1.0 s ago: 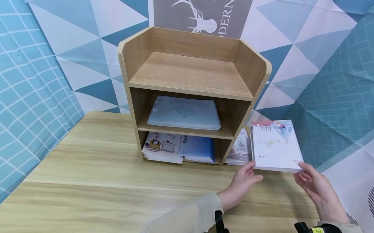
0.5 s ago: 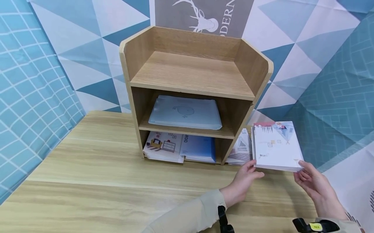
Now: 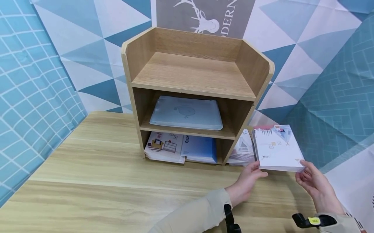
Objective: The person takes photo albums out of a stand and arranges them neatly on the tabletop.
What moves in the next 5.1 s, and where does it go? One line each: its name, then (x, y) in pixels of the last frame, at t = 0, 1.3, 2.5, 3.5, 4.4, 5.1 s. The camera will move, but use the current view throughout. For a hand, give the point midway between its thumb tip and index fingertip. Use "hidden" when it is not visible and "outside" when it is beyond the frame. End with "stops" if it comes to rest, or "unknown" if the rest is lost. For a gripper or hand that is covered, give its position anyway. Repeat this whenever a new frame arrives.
left hand: (264, 169) (269, 172) (269, 178) (269, 173) (271, 175) (262, 173)

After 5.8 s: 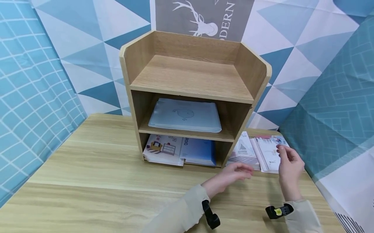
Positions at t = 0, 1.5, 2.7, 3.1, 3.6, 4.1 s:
left hand: (251, 174) (206, 158) (164, 122) (161, 118) (158, 116) (159, 121)
right hand: (280, 146) (239, 143) (218, 131) (215, 125) (214, 121) (214, 123)

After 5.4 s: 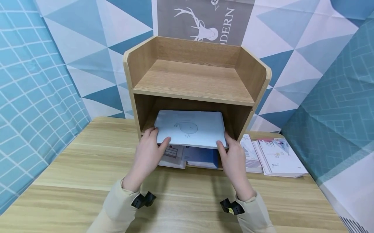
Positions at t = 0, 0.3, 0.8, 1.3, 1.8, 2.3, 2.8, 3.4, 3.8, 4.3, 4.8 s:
stack of light blue whale albums: (190, 128) (189, 130) (190, 133) (188, 137) (189, 141) (192, 146) (197, 149) (205, 156) (213, 159) (224, 165) (233, 171)
left hand: (159, 135) (158, 137) (153, 139) (150, 140) (150, 144) (153, 151) (158, 155) (167, 163) (176, 170) (187, 179) (197, 183)
right hand: (219, 138) (219, 141) (219, 148) (223, 152) (221, 156) (223, 161) (226, 165) (236, 169) (245, 172) (257, 175) (268, 181)

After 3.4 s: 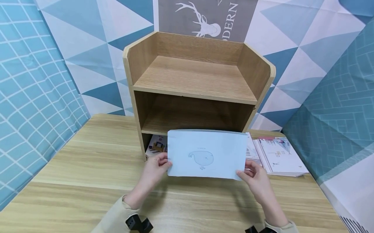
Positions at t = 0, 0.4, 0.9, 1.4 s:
stack of light blue whale albums: (206, 155) (214, 158) (225, 165) (235, 170)
left hand: (168, 161) (176, 169) (188, 178) (198, 182)
right hand: (237, 168) (246, 171) (258, 174) (269, 180)

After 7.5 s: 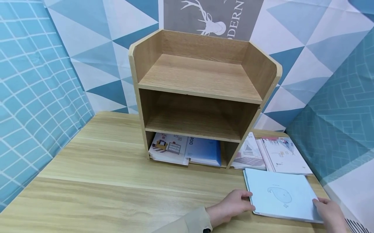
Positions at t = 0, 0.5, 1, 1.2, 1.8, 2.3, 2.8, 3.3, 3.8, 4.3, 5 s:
left hand: (253, 204) (252, 203) (247, 200) (245, 198) (236, 191) (223, 182) (211, 174) (202, 169) (195, 164) stops

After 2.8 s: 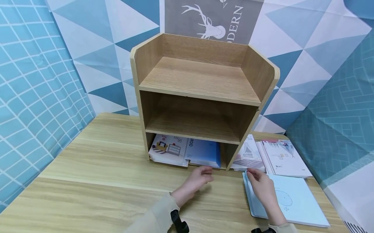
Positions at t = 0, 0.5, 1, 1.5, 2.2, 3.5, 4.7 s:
stack of blue Polaroid albums: (203, 153) (203, 153) (203, 153) (203, 153) (203, 153) (205, 155) (209, 161)
left hand: (210, 175) (201, 170) (195, 165) (192, 162) (193, 163) (193, 164) (189, 167)
right hand: (246, 173) (235, 171) (225, 170) (219, 166) (214, 162) (215, 164) (221, 173)

